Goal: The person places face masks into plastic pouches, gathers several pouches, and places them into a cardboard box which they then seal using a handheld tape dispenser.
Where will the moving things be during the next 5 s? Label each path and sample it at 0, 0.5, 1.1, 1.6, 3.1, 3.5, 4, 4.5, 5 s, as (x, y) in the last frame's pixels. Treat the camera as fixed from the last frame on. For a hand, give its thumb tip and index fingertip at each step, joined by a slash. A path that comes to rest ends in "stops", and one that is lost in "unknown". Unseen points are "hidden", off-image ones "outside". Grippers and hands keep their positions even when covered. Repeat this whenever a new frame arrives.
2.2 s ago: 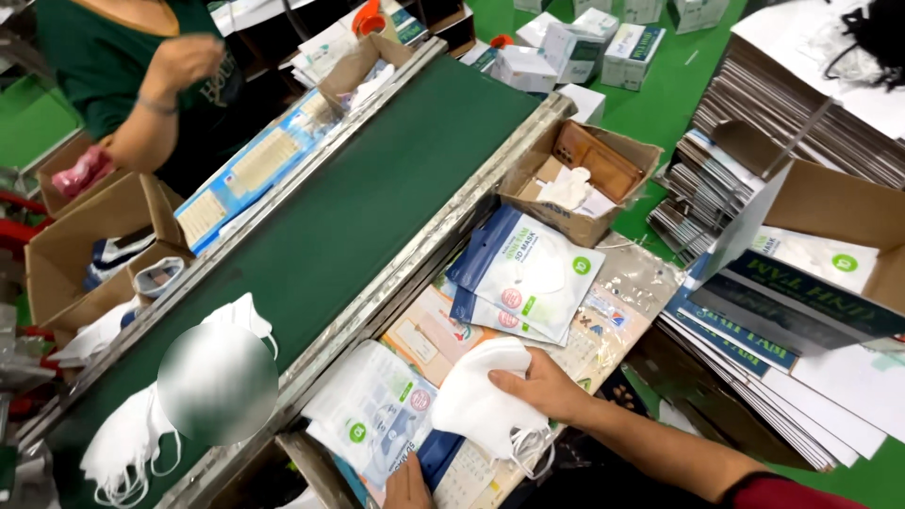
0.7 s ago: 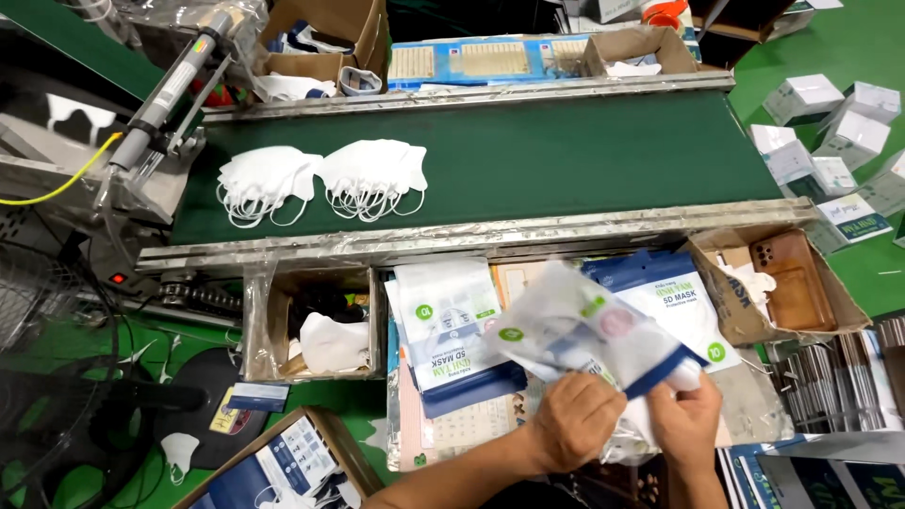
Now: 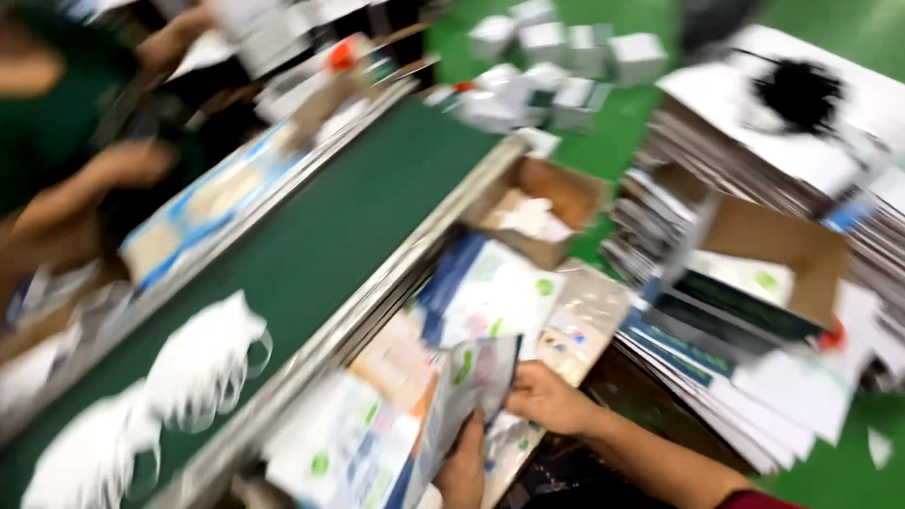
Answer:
white and blue mask pouch: (460, 410) (449, 409) (480, 422) (565, 475) (555, 385) (522, 393) (702, 290) (778, 292) (678, 256)
bunch of filled mask pouches: (488, 294) (488, 294) (488, 294) (488, 294) (526, 338) (483, 338) (659, 278) (766, 291) (677, 257)
white and blue cardboard box: (749, 276) (749, 276) (749, 276) (749, 276) (749, 276) (749, 276) (749, 276) (749, 276) (737, 242)
left hand: (481, 411)/(456, 391) (497, 426)/(493, 412) (466, 461)/(464, 437) (508, 500)/(500, 485) (513, 409)/(457, 349) (470, 384)/(416, 352) (499, 374)/(471, 327) (591, 355)/(581, 321) (678, 253)/(644, 207)
right hand: (501, 399)/(487, 385) (508, 449)/(481, 417) (560, 413)/(553, 393) (588, 433)/(580, 430) (554, 363)/(542, 320) (496, 358)/(495, 327) (749, 268)/(731, 251) (832, 315)/(812, 303) (704, 274)/(720, 235)

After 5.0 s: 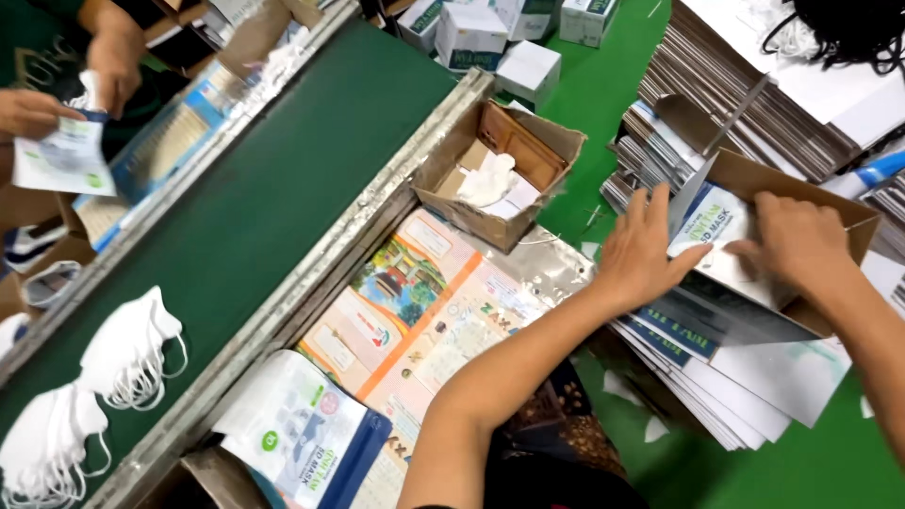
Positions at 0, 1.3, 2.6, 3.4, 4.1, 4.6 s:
white and blue cardboard box: (771, 254) (770, 218) (649, 268) (633, 280) (669, 271) (665, 257)
orange tape dispenser: (900, 421) (900, 421) (746, 277) (708, 289) (744, 308) (792, 406)
left hand: (699, 250)/(668, 187) (715, 263)/(716, 223) (695, 310)/(712, 267) (708, 225)/(710, 236) (715, 253)/(684, 243) unknown
right hand: (740, 260)/(770, 215) (741, 325)/(750, 298) (842, 313)/(818, 290) (796, 333)/(773, 306) (812, 340)/(792, 339) (857, 449)/(850, 453)

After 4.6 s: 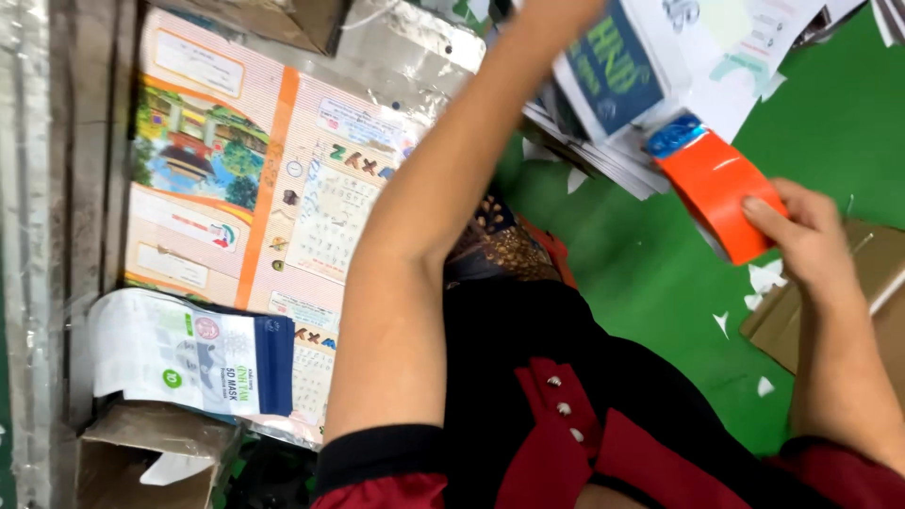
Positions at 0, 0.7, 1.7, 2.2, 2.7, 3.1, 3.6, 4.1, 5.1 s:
white and blue cardboard box: (623, 55) (622, 16) hidden hidden hidden hidden hidden hidden hidden
orange tape dispenser: (714, 191) (696, 196) (733, 84) stops
white and blue cardboard box: hidden hidden hidden hidden (885, 68) outside (669, 36) (700, 6) (664, 0)
right hand: (761, 211)/(751, 212) (693, 232)/(732, 235) (792, 29)/(830, 17) unknown

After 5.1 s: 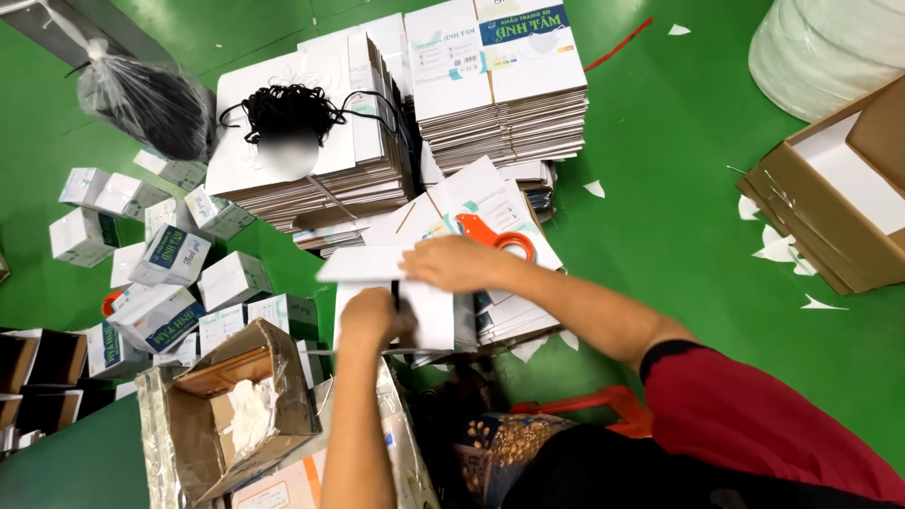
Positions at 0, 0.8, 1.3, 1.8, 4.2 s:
orange tape dispenser: (495, 238) (495, 248) (488, 235) hidden (554, 302)
white and blue cardboard box: (400, 297) (409, 300) (407, 283) (416, 288) (427, 307)
left hand: (408, 322)/(391, 322) (368, 292)/(343, 282) (362, 287)/(322, 272) (368, 273)/(335, 259) (427, 288)/(419, 285)
right hand: (412, 268)/(406, 258) (514, 235)/(514, 219) (493, 266)/(501, 252) unknown

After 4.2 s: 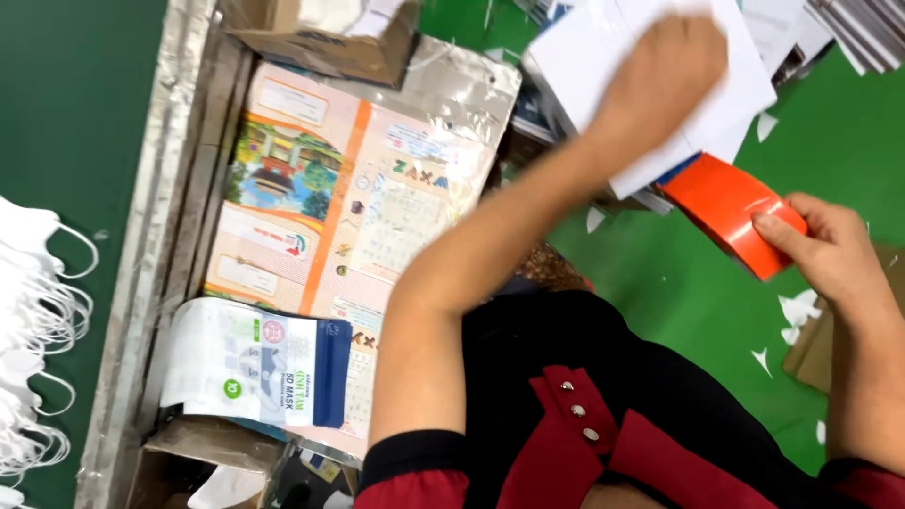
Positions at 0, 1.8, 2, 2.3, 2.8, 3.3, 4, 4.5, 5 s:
white and blue cardboard box: (636, 85) (552, 106) stops
stack of white face masks: (28, 269) hidden outside (149, 375) (251, 415) (268, 384) (294, 396) (315, 406) (346, 376)
white and blue mask pouch: (262, 363) (262, 363) (262, 363) (262, 363) (262, 363) (262, 363) (262, 363) (263, 321) (331, 243)

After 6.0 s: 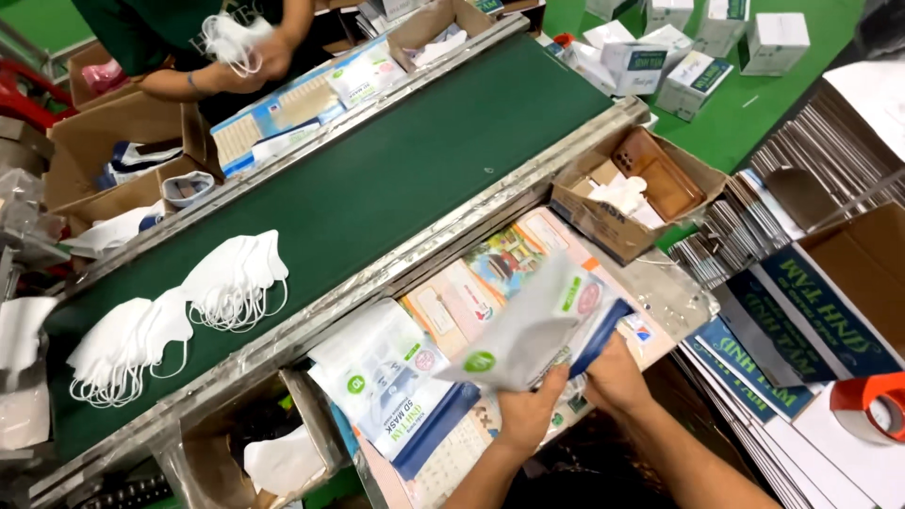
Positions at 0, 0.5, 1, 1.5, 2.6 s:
white and blue mask pouch: (544, 325) (550, 315) (565, 356) (574, 343) (555, 290)
stack of white face masks: (233, 276) (233, 276) (233, 276) (233, 276) (409, 223)
left hand: (548, 364)/(539, 349) (580, 390)/(581, 366) (552, 366)/(547, 355) (520, 340)/(517, 336) (409, 245)/(401, 217)
right hand: (563, 354)/(556, 323) (579, 364)/(564, 330) (597, 362)/(593, 357) (613, 325)/(608, 311) (564, 322)/(556, 283)

